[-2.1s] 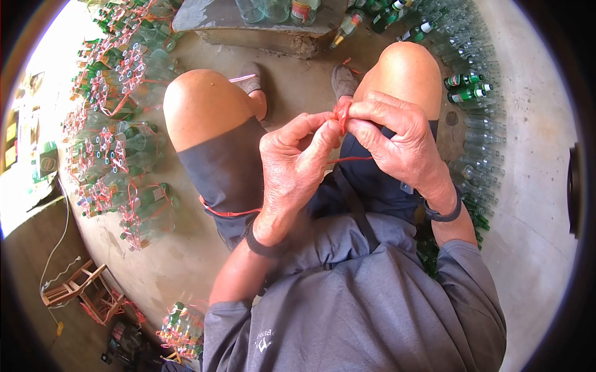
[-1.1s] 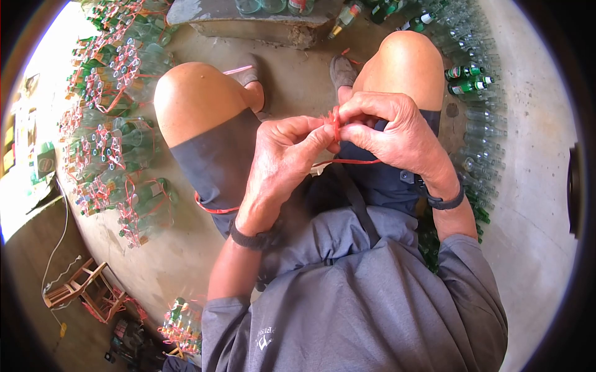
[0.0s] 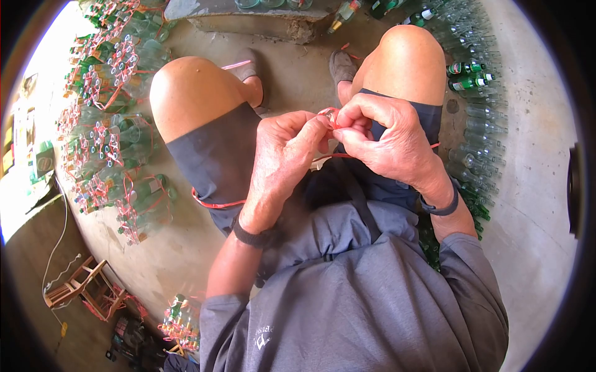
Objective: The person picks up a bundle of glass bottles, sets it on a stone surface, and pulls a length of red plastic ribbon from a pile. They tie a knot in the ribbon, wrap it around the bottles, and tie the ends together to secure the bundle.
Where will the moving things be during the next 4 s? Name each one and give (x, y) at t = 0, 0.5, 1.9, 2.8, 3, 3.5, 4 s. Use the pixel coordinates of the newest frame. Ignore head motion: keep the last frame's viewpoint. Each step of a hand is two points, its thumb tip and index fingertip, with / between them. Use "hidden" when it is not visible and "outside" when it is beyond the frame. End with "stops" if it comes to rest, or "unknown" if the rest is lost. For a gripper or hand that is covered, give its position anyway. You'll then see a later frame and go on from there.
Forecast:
red plastic ribbon: (329, 115) (331, 115) (333, 115) (344, 110) (346, 107) (346, 108) (342, 113)
left hand: (326, 118)/(332, 139) (330, 115)/(334, 127) (329, 114)/(334, 121) (331, 113)/(338, 124) (333, 115)/(340, 126) (328, 125)/(334, 138) (324, 140)/(329, 151)
right hand: (346, 132)/(347, 128) (342, 133)/(346, 130) (341, 131)/(342, 125) (361, 89)/(357, 96) (365, 81)/(361, 91) (370, 77)/(363, 80) (364, 76)/(360, 78)

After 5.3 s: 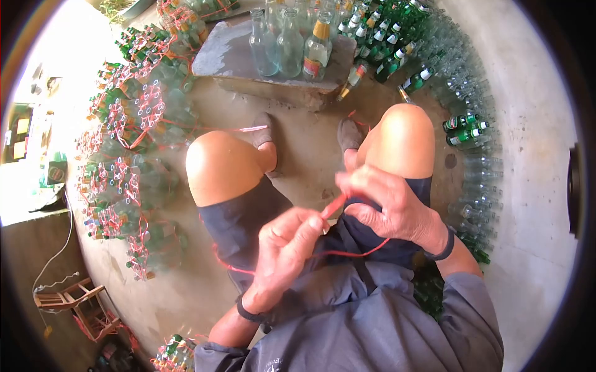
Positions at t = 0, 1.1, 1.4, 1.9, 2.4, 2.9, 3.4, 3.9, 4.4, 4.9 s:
red plastic ribbon: (333, 206) (350, 209) (354, 214) (355, 216) (353, 218) (353, 219) (337, 201) (282, 157) (281, 145) (284, 128)
left hand: (316, 218)/(322, 229) (317, 208)/(316, 228) (324, 221)/(306, 246) (321, 228)/(307, 251) (318, 230)/(306, 253) (317, 229)/(305, 252) (257, 230)/(248, 252) (143, 198)/(148, 226) (121, 180)/(132, 206) (114, 167)/(126, 187)
right hand: (351, 210)/(353, 190) (457, 140)/(446, 174) (432, 137)/(429, 173) (426, 145)/(424, 178) (424, 143)/(424, 177) (426, 144)/(424, 177) (479, 119)/(475, 140) (505, 123)/(502, 133) (509, 149)/(503, 153) (504, 160)/(498, 163)

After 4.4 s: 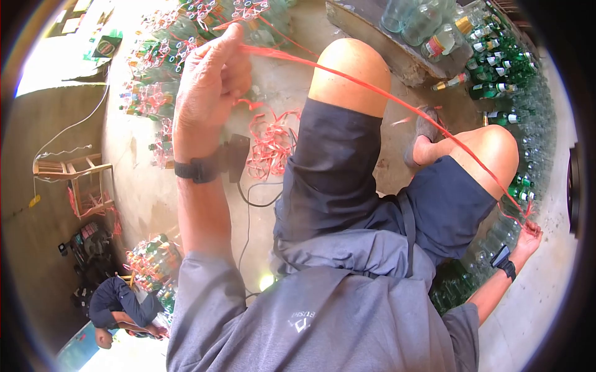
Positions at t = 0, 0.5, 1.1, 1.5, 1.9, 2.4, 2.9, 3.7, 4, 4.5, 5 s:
red plastic ribbon: (386, 95) (394, 82) (425, 86) (447, 107) (449, 99) (477, 129) (480, 133) (507, 144) (509, 143) (501, 143) (505, 139)
left hand: (228, 28)/(224, 63) (229, 9)/(230, 38) outside/(300, 4) outside/(327, 4) (413, 42)/(412, 46) (400, 86)/(383, 90) (403, 88)/(385, 93) (472, 129)/(464, 132) (478, 137)/(471, 136) (466, 143)/(455, 134) (474, 152)/(459, 147)
right hand: (541, 231)/(536, 230) (532, 237)/(528, 235) (515, 229)/(517, 234) (533, 182)/(539, 168) (445, 156)/(457, 120) (529, 174)/(517, 177) (537, 184)/(531, 183) unknown

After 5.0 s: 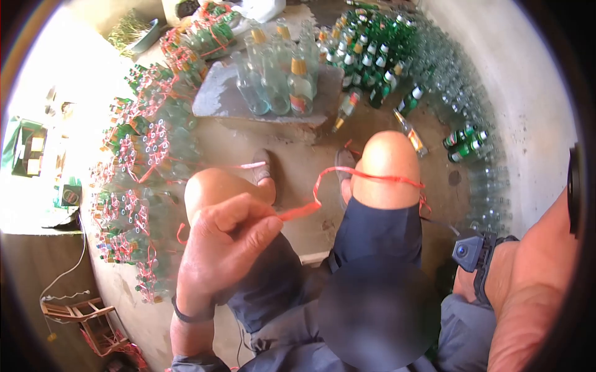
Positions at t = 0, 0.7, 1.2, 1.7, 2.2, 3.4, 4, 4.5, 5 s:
red plastic ribbon: (325, 172) (332, 164) (318, 150) (330, 121) (346, 127) (267, 11) (273, 46) (274, 51) (277, 44)
left hand: (279, 222)/(269, 225) (282, 201)/(275, 200) (264, 162)/(268, 177) (233, 151)/(242, 173) (248, 161)/(248, 179) (203, 35)/(203, 38) (228, 68)/(227, 71) (235, 76)/(234, 79) (227, 54)/(231, 58)
right hand: (503, 163)/(491, 12) (493, 220)/(478, 32) (383, 149)/(380, 172) (446, 94)/(433, 114) (461, 96)/(452, 112) (336, 3)/(337, 11) (314, 35)/(316, 41) (313, 47)/(315, 50) (316, 30)/(314, 34)

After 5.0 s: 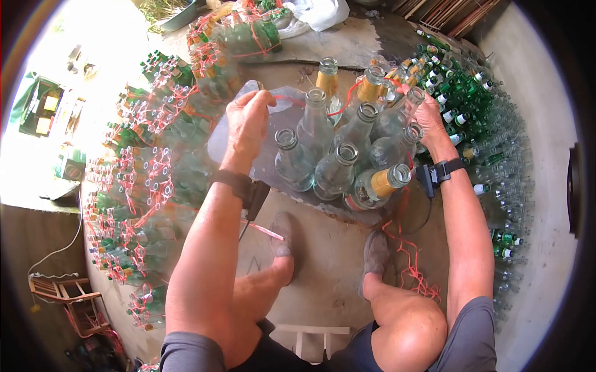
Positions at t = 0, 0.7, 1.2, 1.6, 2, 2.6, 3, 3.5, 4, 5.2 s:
red plastic ribbon: (349, 96) (346, 77) (287, 120) (409, 182) (406, 194) (392, 240) (377, 191) (371, 201) (361, 204) (302, 196)
left hand: (268, 96)/(274, 103) (288, 46)/(293, 49) (270, 123)/(270, 124) (284, 154)/(277, 151) (278, 170)/(277, 174) (283, 178)/(280, 183) (287, 180)/(285, 184) (290, 185)/(289, 189) (290, 184)/(290, 192) (307, 198)/(313, 202)
right hand: (406, 87)/(400, 90) (409, 89)/(404, 86) (395, 112)/(391, 116) (394, 131)/(393, 138) (397, 141)/(392, 147) (388, 178)/(387, 174) (380, 199)/(384, 184) (363, 215)/(378, 194) (365, 213)/(379, 199) (368, 214)/(379, 205)

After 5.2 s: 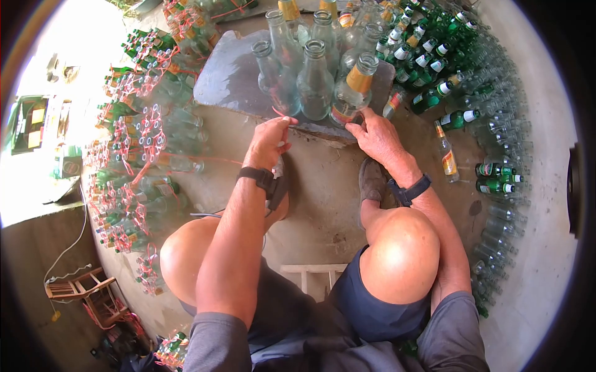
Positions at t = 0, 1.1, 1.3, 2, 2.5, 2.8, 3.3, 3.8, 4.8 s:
red plastic ribbon: (283, 116) (325, 131) (334, 134) (344, 136) (341, 134) (339, 132) stops
left hand: (288, 118)/(295, 122) (350, 142)/(356, 146) (360, 143)/(367, 146) (371, 147)/(377, 151) (365, 142)/(365, 140) (364, 139)/(362, 136) (365, 137)/(365, 138) (366, 133)/(367, 137) (367, 130)/(362, 137)
right hand: (350, 126)/(361, 118) (375, 149)/(376, 160) (370, 162)/(370, 174) (380, 156)/(377, 167) (386, 154)/(385, 163) (392, 151)/(391, 159) (391, 126)/(388, 134) (382, 115)/(375, 123) (373, 131)/(366, 131)

